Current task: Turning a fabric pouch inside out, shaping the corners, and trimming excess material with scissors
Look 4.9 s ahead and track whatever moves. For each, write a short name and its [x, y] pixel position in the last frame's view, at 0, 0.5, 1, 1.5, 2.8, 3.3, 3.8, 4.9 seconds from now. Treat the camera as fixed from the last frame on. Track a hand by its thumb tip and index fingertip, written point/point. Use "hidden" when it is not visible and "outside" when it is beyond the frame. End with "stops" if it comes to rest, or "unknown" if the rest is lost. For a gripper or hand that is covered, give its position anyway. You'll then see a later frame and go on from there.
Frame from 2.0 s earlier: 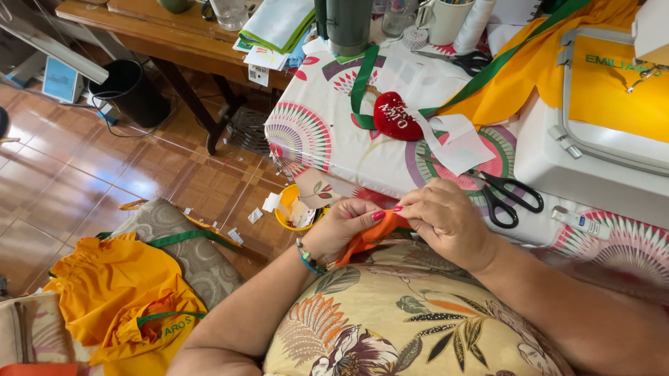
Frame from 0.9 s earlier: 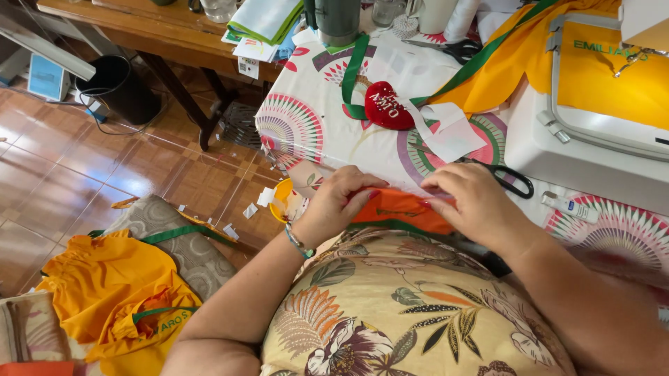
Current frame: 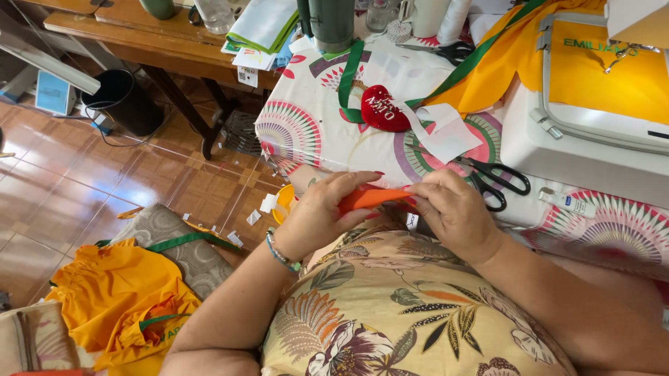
orange fabric pouch with green trim: [374, 198] [382, 212] [392, 214] [398, 214] [387, 224] [395, 213] [405, 211] [388, 214]
left hand: [373, 213]/[379, 175] [360, 202]/[365, 189] [371, 201]/[369, 194] [391, 205]/[390, 201] [391, 216]/[399, 201] [360, 224]/[374, 191] [399, 199]/[402, 186] [367, 196]/[370, 197]
right hand: [413, 195]/[407, 187] [414, 198]/[408, 192] [405, 206]/[400, 192] [398, 211]/[400, 199] [401, 210]/[403, 205] [422, 182]/[429, 180] [401, 190]/[408, 187] [394, 114]/[393, 108]

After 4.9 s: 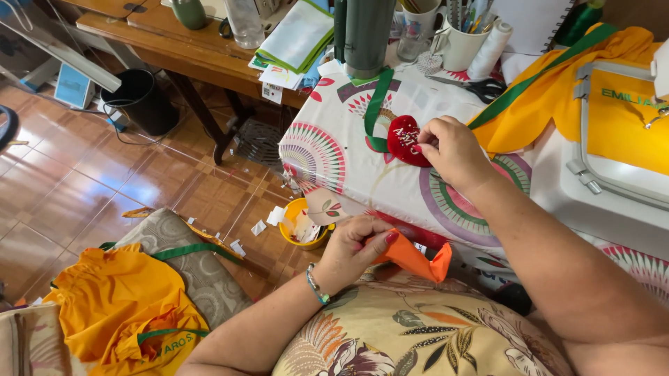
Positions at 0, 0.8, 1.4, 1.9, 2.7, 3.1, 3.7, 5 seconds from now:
orange fabric pouch with green trim: [414, 257] [409, 253] [414, 253] [411, 250] [411, 251] [413, 250] [427, 248] [428, 242]
left hand: [394, 235]/[396, 236] [391, 228]/[396, 228] [399, 226]/[402, 227] [401, 224]/[402, 228] [409, 219]/[412, 219] [417, 219]/[421, 226] [412, 226]/[422, 224] [413, 242]/[411, 212]
right hand: [421, 147]/[421, 141] [429, 140]/[426, 137] [414, 218]/[415, 217] [416, 219]/[420, 213] [413, 217]/[414, 218] [424, 215]/[427, 216] [432, 206]/[434, 200] [440, 204]/[438, 199]

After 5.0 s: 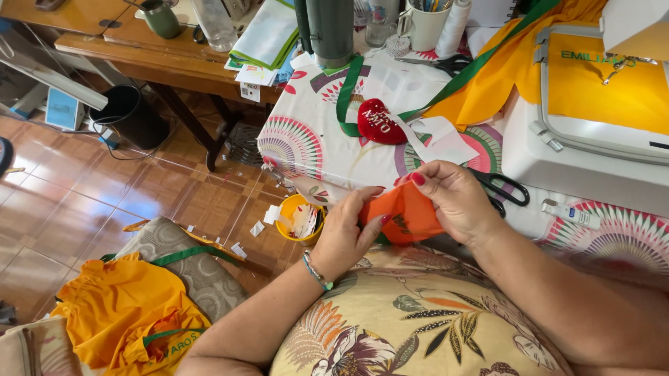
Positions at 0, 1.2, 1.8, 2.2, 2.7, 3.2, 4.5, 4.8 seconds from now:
orange fabric pouch with green trim: [400, 214] [388, 212] [379, 222] [388, 229] [392, 229] [391, 233] [438, 234] [446, 237]
left hand: [385, 216]/[381, 187] [366, 200]/[367, 196] [377, 200]/[381, 198] [381, 210]/[386, 216] [389, 212]/[391, 217] [389, 219]/[393, 224] [436, 227]/[444, 209] [432, 230]/[444, 217]
right hand: [409, 177]/[408, 173] [386, 128]/[385, 122] [388, 199]/[391, 196] [402, 212]/[403, 207] [403, 211]/[404, 212] [405, 220]/[410, 221] [449, 225]/[446, 217] [453, 231]/[454, 223]

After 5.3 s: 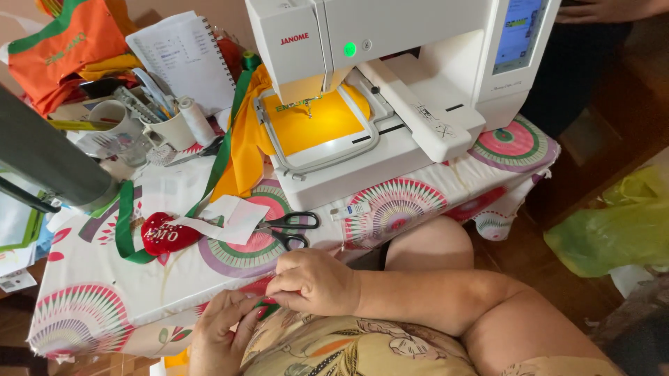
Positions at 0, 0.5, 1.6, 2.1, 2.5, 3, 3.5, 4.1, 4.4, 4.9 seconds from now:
orange fabric pouch with green trim: [266, 304] [259, 287] [229, 296] [228, 299] [232, 300] [235, 303] [246, 307] [260, 301] [267, 304] [278, 311]
left hand: [258, 310]/[265, 299] [246, 292]/[243, 286] [200, 301]/[198, 301] [193, 302]/[193, 304] [198, 302]/[195, 302] [203, 292]/[205, 296] [233, 288]/[239, 293] [237, 295]/[245, 289] [243, 294]/[253, 288] [240, 301]/[257, 296]
right hand: [270, 296]/[267, 294] [260, 285]/[254, 282] [183, 236]/[177, 231] [177, 232]/[172, 230] [176, 227]/[170, 224] [200, 268]/[201, 265] [249, 291]/[250, 286] [255, 286]/[257, 282] [259, 292]/[262, 285] [281, 290]/[276, 286]

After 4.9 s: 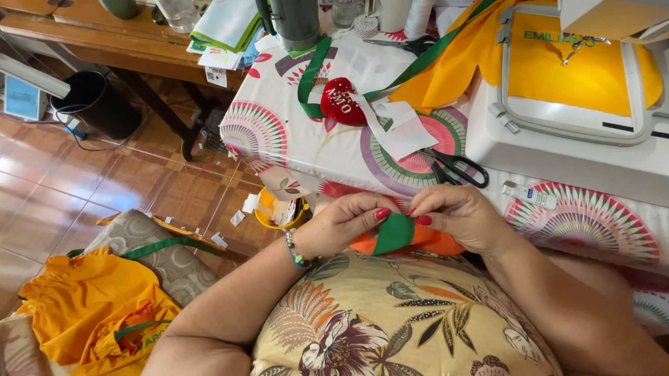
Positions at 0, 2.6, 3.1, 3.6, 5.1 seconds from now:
orange fabric pouch with green trim: [408, 236] [454, 184] [463, 186] [478, 190] [420, 191]
right hand: [417, 219]/[415, 213] [523, 141]/[524, 130] [543, 136]/[559, 120] [564, 141]/[572, 128] [520, 170]/[530, 155]

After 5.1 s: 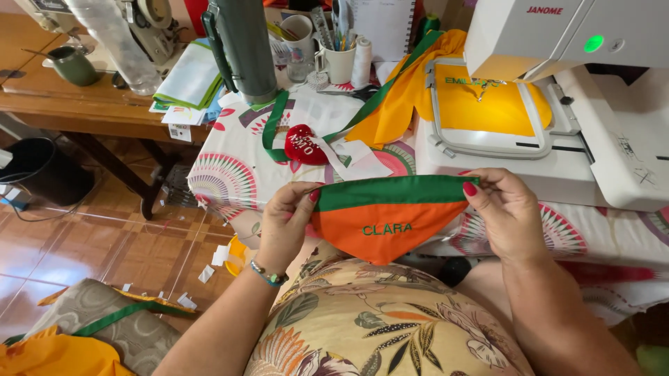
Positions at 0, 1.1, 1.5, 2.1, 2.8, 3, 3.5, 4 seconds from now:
orange fabric pouch with green trim: [388, 217] [368, 260] [370, 257] [381, 251] [387, 245] [385, 244] [394, 239] [392, 238]
large black-handled scissors: [402, 172] [402, 172] [402, 172] [400, 192] [452, 211] [452, 262] [447, 269] [442, 264]
left hand: [314, 194]/[320, 188] [360, 240]/[362, 231] [357, 237]/[359, 229] [347, 232]/[345, 234] [355, 240]/[353, 241] [360, 237]/[356, 245] [366, 242]/[363, 248] [364, 241]/[364, 243]
right hand: [467, 190]/[472, 176] [375, 230]/[366, 226] [388, 225]/[382, 223] [416, 210]/[414, 196] [480, 269]/[467, 224] [476, 329]/[464, 274] [470, 325]/[456, 277] [468, 322]/[454, 277]

